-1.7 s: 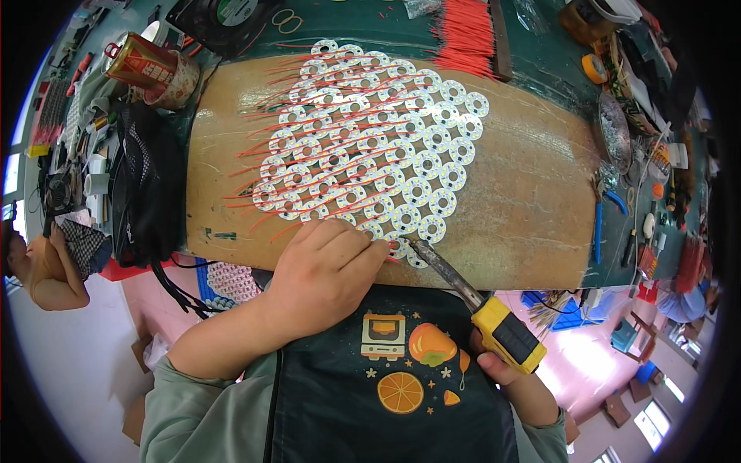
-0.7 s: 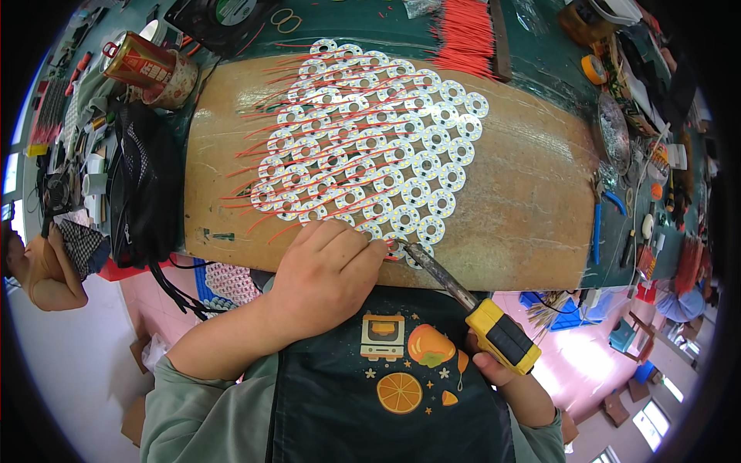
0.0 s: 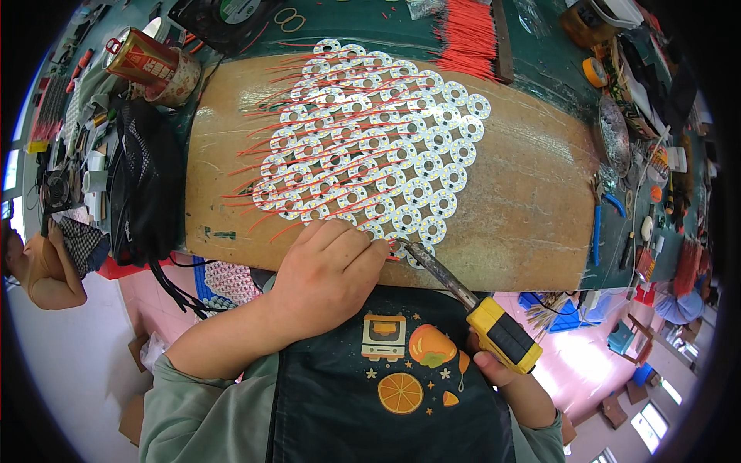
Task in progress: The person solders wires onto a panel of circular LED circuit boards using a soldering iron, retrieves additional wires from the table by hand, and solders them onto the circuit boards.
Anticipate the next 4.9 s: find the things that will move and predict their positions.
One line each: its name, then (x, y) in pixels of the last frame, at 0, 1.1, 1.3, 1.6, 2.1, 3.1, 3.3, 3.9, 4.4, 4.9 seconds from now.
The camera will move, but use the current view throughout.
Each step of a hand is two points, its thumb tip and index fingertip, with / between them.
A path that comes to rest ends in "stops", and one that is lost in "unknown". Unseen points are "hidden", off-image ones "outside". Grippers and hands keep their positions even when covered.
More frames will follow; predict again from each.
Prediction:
yellow soldering gun: (491, 321) (495, 336) (491, 335) (490, 334) (489, 331) (496, 315) (495, 313) (493, 310) (496, 307) (503, 318)
small bunch of red wires: (391, 256) (389, 270) (388, 272) (388, 272) (388, 272) (395, 232) (395, 233) (395, 233) (395, 234) (398, 239)
left hand: (363, 261)/(384, 246) (363, 275)/(387, 260) (362, 276)/(383, 262) (363, 279)/(382, 263) (362, 278)/(381, 262) (374, 238)/(389, 226) (373, 237)/(388, 223) unknown
right hand: (466, 356)/(467, 339) (472, 369)/(468, 341) (471, 370)/(466, 341) (469, 370)/(464, 338) (469, 368)/(465, 337) (466, 350)/(469, 341) (465, 348)/(465, 335) (466, 345)/(467, 338) (471, 344)/(471, 330) (476, 354)/(479, 349)

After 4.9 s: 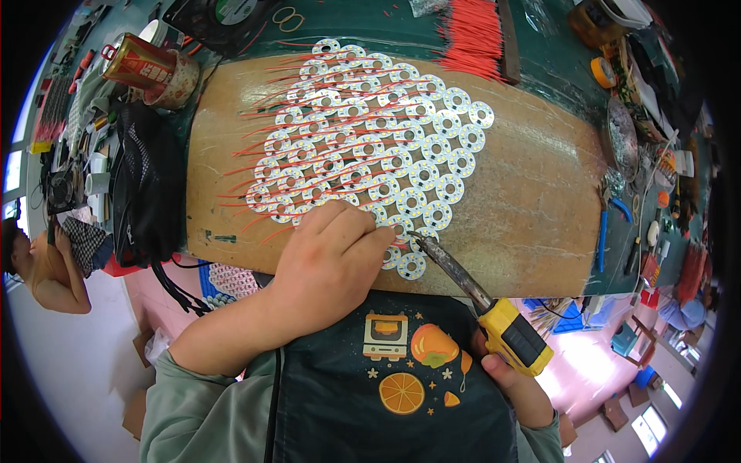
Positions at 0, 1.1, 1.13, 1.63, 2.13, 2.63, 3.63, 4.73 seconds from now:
yellow soldering gun: (504, 323) (499, 321) (499, 321) (509, 316) (510, 299) (505, 294) (512, 297) (508, 306)
small bunch of red wires: (397, 244) (401, 248) (401, 248) (400, 250) (406, 215) (407, 213) (407, 214) (413, 216)
right hand: (475, 359)/(478, 353) (471, 358)/(474, 348) (470, 358)/(474, 348) (482, 357)/(482, 345) (479, 337)/(479, 327) (473, 333)/(472, 312) (482, 346)/(480, 294) (480, 342)/(482, 330)

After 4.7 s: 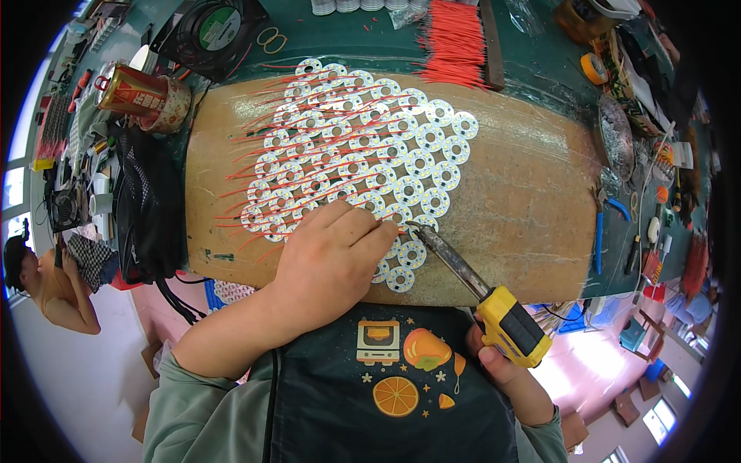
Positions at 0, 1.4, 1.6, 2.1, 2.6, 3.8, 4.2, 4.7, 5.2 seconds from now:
yellow soldering gun: (501, 313) (518, 298) (521, 281) (505, 276) (507, 274) (507, 274) (511, 275) (503, 282) (502, 280)
small bunch of red wires: (399, 230) (394, 232) (394, 216) (404, 191) (404, 189) (405, 193) (407, 190) (410, 198) (409, 198)
left hand: (369, 244)/(391, 229) (377, 238)/(387, 229) (381, 223)/(390, 212) (385, 200)/(396, 191) (386, 202)/(396, 193) (390, 205)/(394, 199) (389, 204)/(397, 195) (390, 215)/(401, 205) (389, 217)/(401, 205)
right hand: (474, 349)/(476, 337) (487, 357)/(483, 295) (495, 347)/(489, 276) (476, 335)/(481, 285) (479, 330)/(481, 290) (479, 325)/(483, 278) (483, 323)/(486, 298) (479, 332)/(483, 293) (478, 330)/(483, 295)

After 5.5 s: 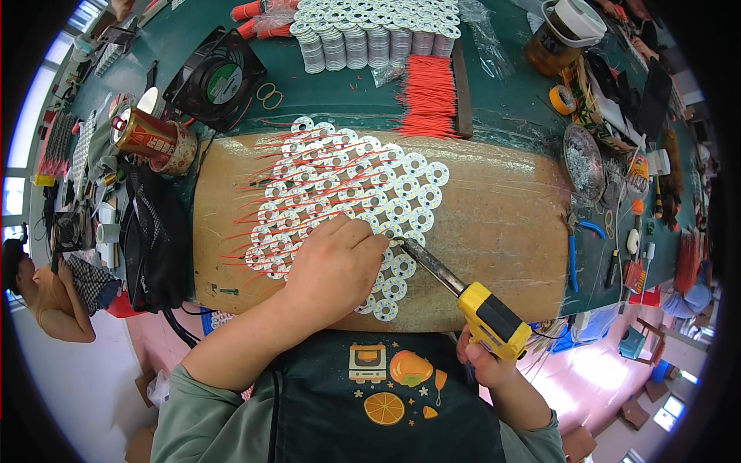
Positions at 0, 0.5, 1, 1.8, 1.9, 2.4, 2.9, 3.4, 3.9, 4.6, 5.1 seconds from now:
yellow soldering gun: (480, 307) (493, 301) (530, 255) (530, 251) (530, 251) (530, 250) (534, 252) (517, 263) (482, 282) (486, 276) (487, 274)
small bunch of red wires: hidden hidden hidden hidden hidden (439, 70) (435, 77) (401, 186) (389, 218) stops
left hand: (374, 256)/(383, 246) (374, 254)/(382, 244) (392, 149)/(389, 144) (423, 86)/(421, 85) (423, 84)/(420, 82) (424, 90)/(421, 81) (424, 82)/(421, 77) (377, 194)/(387, 178) (368, 230)/(384, 213) unknown
right hand: (461, 351)/(465, 316) (473, 348)/(469, 310) (507, 300)/(503, 259) (506, 296)/(504, 255) (506, 296)/(504, 255) (507, 295)/(505, 255) (507, 295)/(505, 254) (494, 312)/(492, 267) (461, 336)/(466, 322) (465, 326)/(466, 296) (469, 322)/(468, 296)

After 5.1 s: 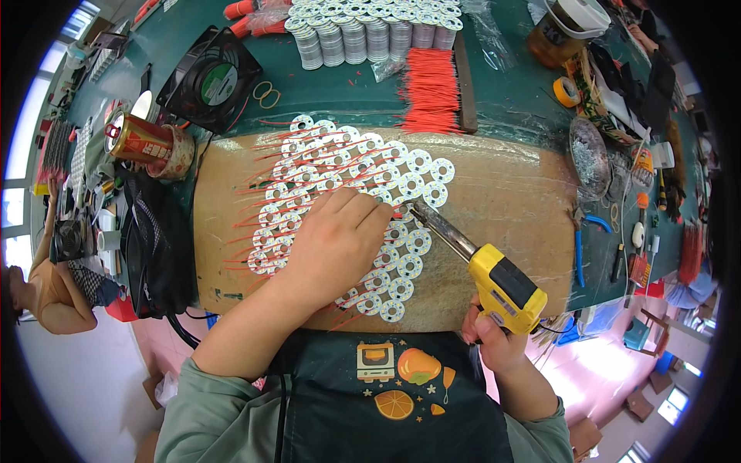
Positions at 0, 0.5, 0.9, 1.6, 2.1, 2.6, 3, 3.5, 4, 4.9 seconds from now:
yellow soldering gun: (493, 272) (508, 272) (504, 284) (492, 287) (493, 285) (492, 283) (514, 279) (500, 254) (494, 249) (505, 249)
small bunch of red wires: (395, 213) (395, 213) (400, 219) (402, 225) (402, 225) (401, 223) (398, 207) (406, 184) (407, 185) (412, 187)
left hand: (374, 225)/(387, 211) (375, 224)/(387, 210) (380, 226)/(390, 214) (382, 231)/(393, 220) (383, 230)/(392, 220) (382, 228)/(393, 218) (382, 212)/(387, 203) (386, 192)/(396, 182) (385, 194)/(398, 185) (390, 207)/(406, 187)
right hand: (476, 321)/(474, 294) (489, 325)/(481, 279) (481, 343)/(481, 317) (473, 338)/(474, 303) (476, 334)/(473, 305) (477, 332)/(476, 297) (496, 331)/(486, 283) (484, 305)/(483, 264) (477, 299)/(476, 271) (485, 291)/(483, 269)

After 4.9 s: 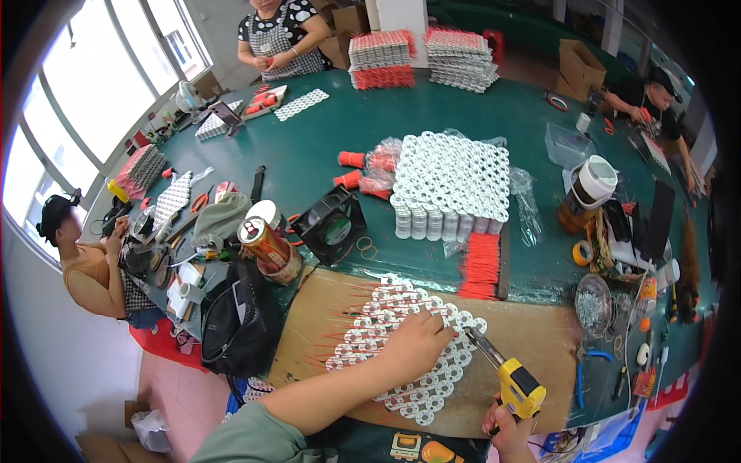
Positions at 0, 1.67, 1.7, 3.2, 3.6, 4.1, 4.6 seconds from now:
yellow soldering gun: (516, 380) (487, 375) (487, 374) (510, 380) (508, 382) (518, 383) (512, 396)
small bunch of red wires: (455, 333) (434, 331) (433, 331) (452, 332) stops
left hand: (437, 346)/(451, 333) (423, 331)/(429, 328) (422, 332)/(428, 329) (436, 336)/(446, 331) stops
right hand: (496, 409)/(498, 396) (476, 404)/(479, 384) (475, 406)/(478, 385) (492, 413)/(494, 398) (488, 414)/(493, 400) (494, 419)/(499, 389) (484, 435)/(493, 409)

